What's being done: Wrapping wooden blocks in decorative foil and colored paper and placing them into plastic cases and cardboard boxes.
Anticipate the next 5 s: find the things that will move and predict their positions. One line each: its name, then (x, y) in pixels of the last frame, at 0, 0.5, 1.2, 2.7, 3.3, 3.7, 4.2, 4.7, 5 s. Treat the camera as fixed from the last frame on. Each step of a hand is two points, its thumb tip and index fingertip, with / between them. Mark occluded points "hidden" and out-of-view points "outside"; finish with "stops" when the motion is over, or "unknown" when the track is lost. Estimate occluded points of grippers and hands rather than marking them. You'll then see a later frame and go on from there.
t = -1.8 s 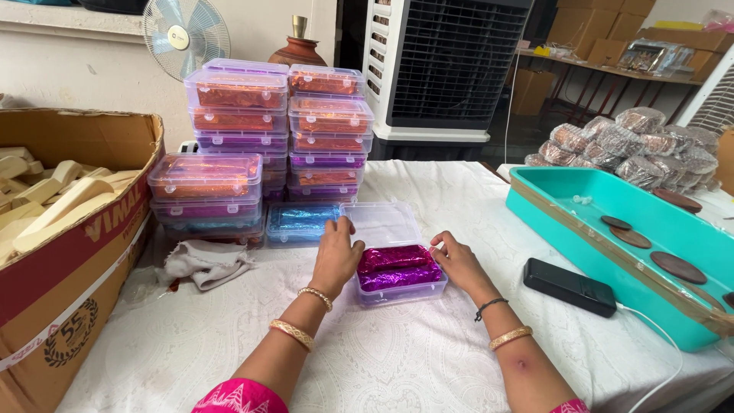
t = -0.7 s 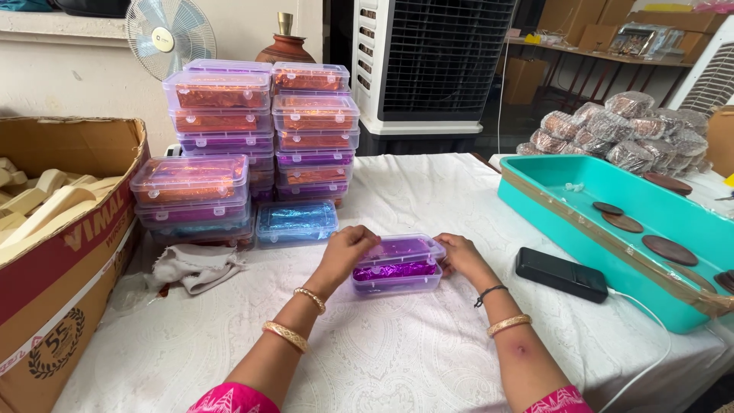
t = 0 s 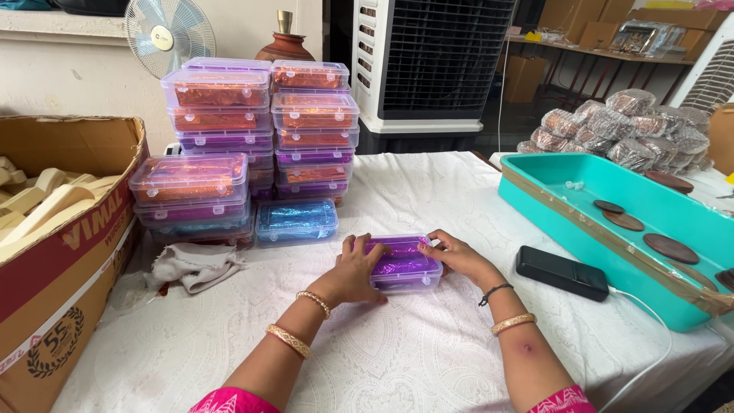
clear plastic case with purple foil packs: (399, 263) (397, 241) (387, 246) (178, 147) (190, 147) (176, 150) stops
white wiping cloth: (196, 265) (196, 265) (196, 265) (196, 265) (196, 265) (196, 265) (154, 264) (366, 286) (386, 302)
left hand: (383, 307)/(389, 250) (384, 270)/(390, 237) (393, 273)/(410, 258) (171, 170)/(206, 143) (196, 171)/(204, 144) (221, 236)/(216, 226) (220, 258)/(219, 250) (366, 260)/(371, 255) (294, 219)/(304, 203)
right hand: (420, 249)/(422, 245) (423, 237)/(434, 213) (420, 234)/(416, 220) (416, 235)/(400, 239) (414, 237)/(397, 243) (412, 239)/(396, 250) (410, 244)/(399, 253) (399, 260)/(382, 232) (388, 267)/(384, 264)

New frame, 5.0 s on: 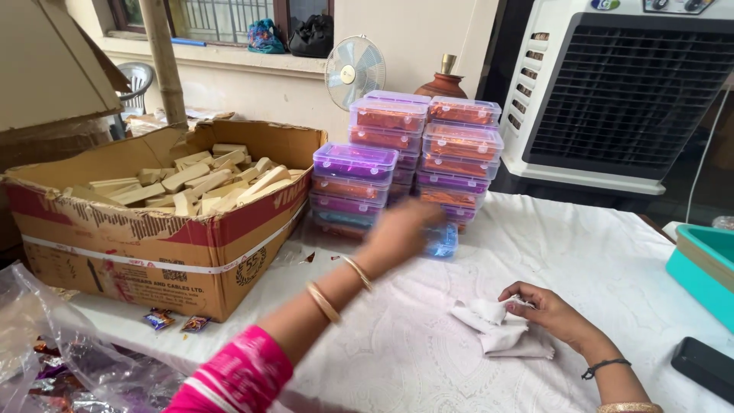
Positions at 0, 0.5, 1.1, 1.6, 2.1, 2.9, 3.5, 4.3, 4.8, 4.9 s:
white wiping cloth: (501, 328) (506, 327) (520, 329) (491, 281) (496, 286) (498, 299) (537, 277) (542, 293) stops
pale wooden block: hidden hidden (392, 173) (467, 275) (480, 277) (492, 263) (488, 277) (488, 290) stops
left hand: (429, 234)/(441, 222) (281, 170)/(286, 165) (388, 159)/(389, 139) (472, 287)/(474, 268) (482, 285)/(490, 270) (486, 292)/(474, 277) (466, 289)/(466, 275) (436, 254)/(436, 244) (274, 187)/(252, 173) (270, 195)/(244, 186)
right hand: (505, 305)/(500, 303) (503, 311)/(497, 306) (492, 334)/(483, 300) (481, 294)/(489, 277) (477, 313)/(482, 296) (486, 295)/(477, 296) (512, 286)/(518, 296) (527, 293)/(533, 303) (526, 302)/(541, 305) (525, 304)/(539, 303)

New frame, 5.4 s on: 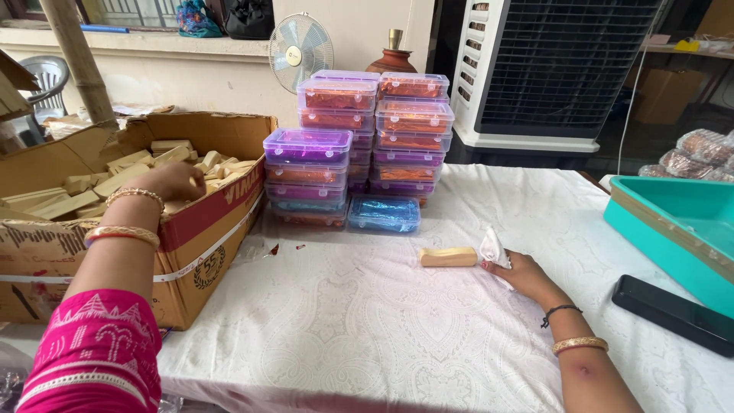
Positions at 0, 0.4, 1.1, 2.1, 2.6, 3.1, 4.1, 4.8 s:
white wiping cloth: (493, 251) (495, 262) (474, 255) (474, 263) (464, 279) (481, 242) (471, 263) (476, 259)
pale wooden block: hidden (187, 139) (460, 239) (471, 220) (462, 224) (460, 243) (446, 247) (453, 246)
left hand: (201, 199)/(204, 194) (189, 131)/(184, 111) (459, 243)/(460, 220) (456, 241)/(459, 220) (446, 233)/(449, 222) (457, 243)/(451, 230) (437, 256)/(437, 241) (440, 254)/(446, 238)
right hand: (481, 265)/(491, 258) (494, 245)/(496, 244) (477, 235)/(467, 221) (476, 234)/(466, 231) (460, 267)/(456, 246) (476, 240)/(479, 227) (473, 259)/(460, 239) (474, 260)/(467, 237)

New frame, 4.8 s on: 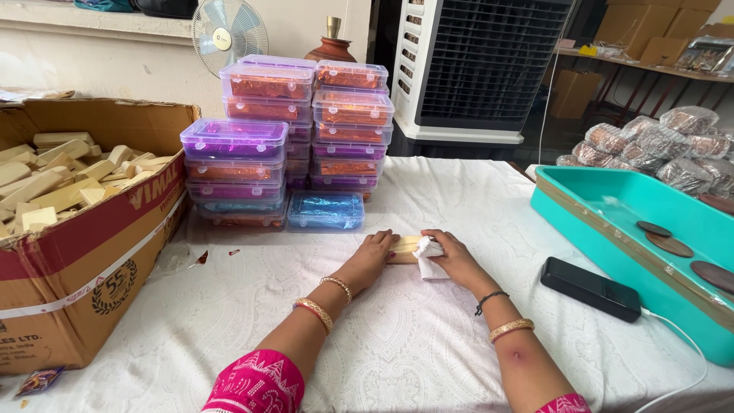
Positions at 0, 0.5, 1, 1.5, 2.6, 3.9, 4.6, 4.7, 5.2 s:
white wiping cloth: (429, 258) (438, 255) (447, 247) (425, 243) (213, 250) stops
orange and silver foil sheet: hidden hidden hidden hidden hidden outside (294, 244) (308, 207) (398, 264)
left hand: (392, 253)/(398, 236) (394, 253)/(399, 238) (396, 252)/(402, 236) (418, 257)/(425, 228) (159, 359)/(143, 365) outside (301, 216)/(287, 228) (357, 221)/(352, 218) (434, 326)/(431, 320)
right hand: (427, 258)/(419, 235) (435, 249)/(435, 236) (447, 236)/(445, 225) (432, 240)/(424, 224) (438, 240)/(433, 235) (433, 239)/(431, 238) (429, 241)/(417, 247) (430, 238)/(408, 250) (411, 263)/(410, 234)

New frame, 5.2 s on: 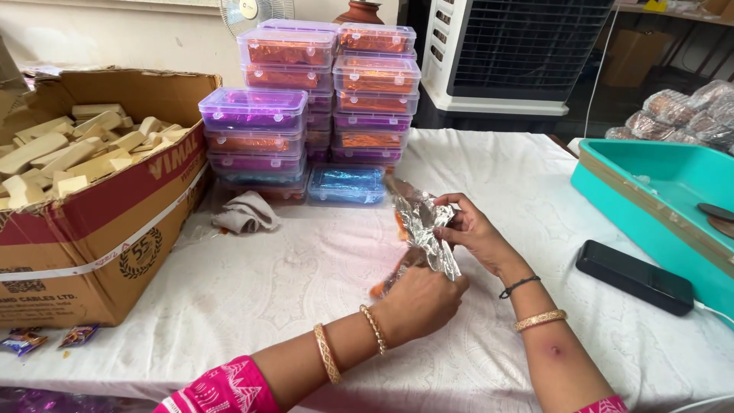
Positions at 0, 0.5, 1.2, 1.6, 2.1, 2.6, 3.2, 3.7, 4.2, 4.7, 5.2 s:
pale wooden block: (419, 235) (419, 235) (434, 226) (459, 233) (424, 215) (412, 248) (407, 251) (405, 248) (398, 250) (398, 255) (404, 259)
pale wooden block: (419, 222) (419, 222) (431, 218) (459, 222) (433, 201) (414, 237) (408, 238) (406, 235) (401, 238) (401, 241) (405, 248)
orange and silver foil sheet: (420, 235) (415, 249) (404, 274) (401, 261) (410, 263) (404, 261) (398, 264) (396, 260) (394, 263) (395, 261) (399, 275)
left hand: (454, 296)/(452, 291) (430, 276)/(437, 258) (420, 275)/(424, 260) (431, 283)/(419, 242) (413, 240)/(399, 221) (405, 229)/(392, 214) (394, 258)/(396, 231) (382, 215)/(381, 211) (393, 214)/(401, 199) (399, 211)/(395, 205) (399, 233)/(400, 229)
right hand: (434, 234)/(434, 205) (436, 232)/(435, 207) (452, 245)/(444, 217) (465, 246)/(474, 223) (443, 225)/(440, 209) (412, 260)/(417, 237) (419, 264)/(422, 234) (420, 262)/(422, 231) (412, 264)/(417, 237) (419, 235)/(430, 219) (421, 273)/(418, 234)

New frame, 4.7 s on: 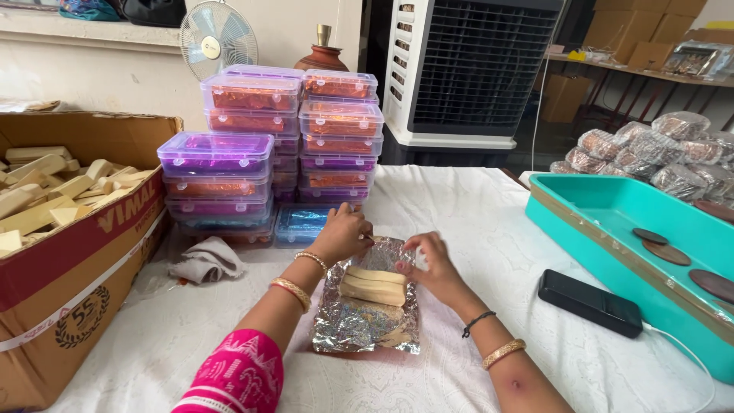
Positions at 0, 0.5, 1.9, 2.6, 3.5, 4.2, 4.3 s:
pale wooden block: (373, 293) (378, 296) (390, 291) (384, 290) (379, 292) stops
orange and silver foil sheet: (369, 298) (375, 315) (387, 311) (385, 305) (383, 304) (389, 312) (389, 312)
left hand: (372, 246)/(368, 241) (373, 271)/(374, 266) (369, 296)/(373, 278) (374, 299)/(371, 269) (343, 265)/(339, 242) (348, 280)/(356, 279) (346, 283)/(352, 280)
right hand: (393, 271)/(403, 253) (396, 311)/(392, 270) (409, 293)/(421, 267) (401, 297)/(398, 269) (400, 300)/(397, 273) (404, 300)/(396, 268) (404, 299)/(397, 282)

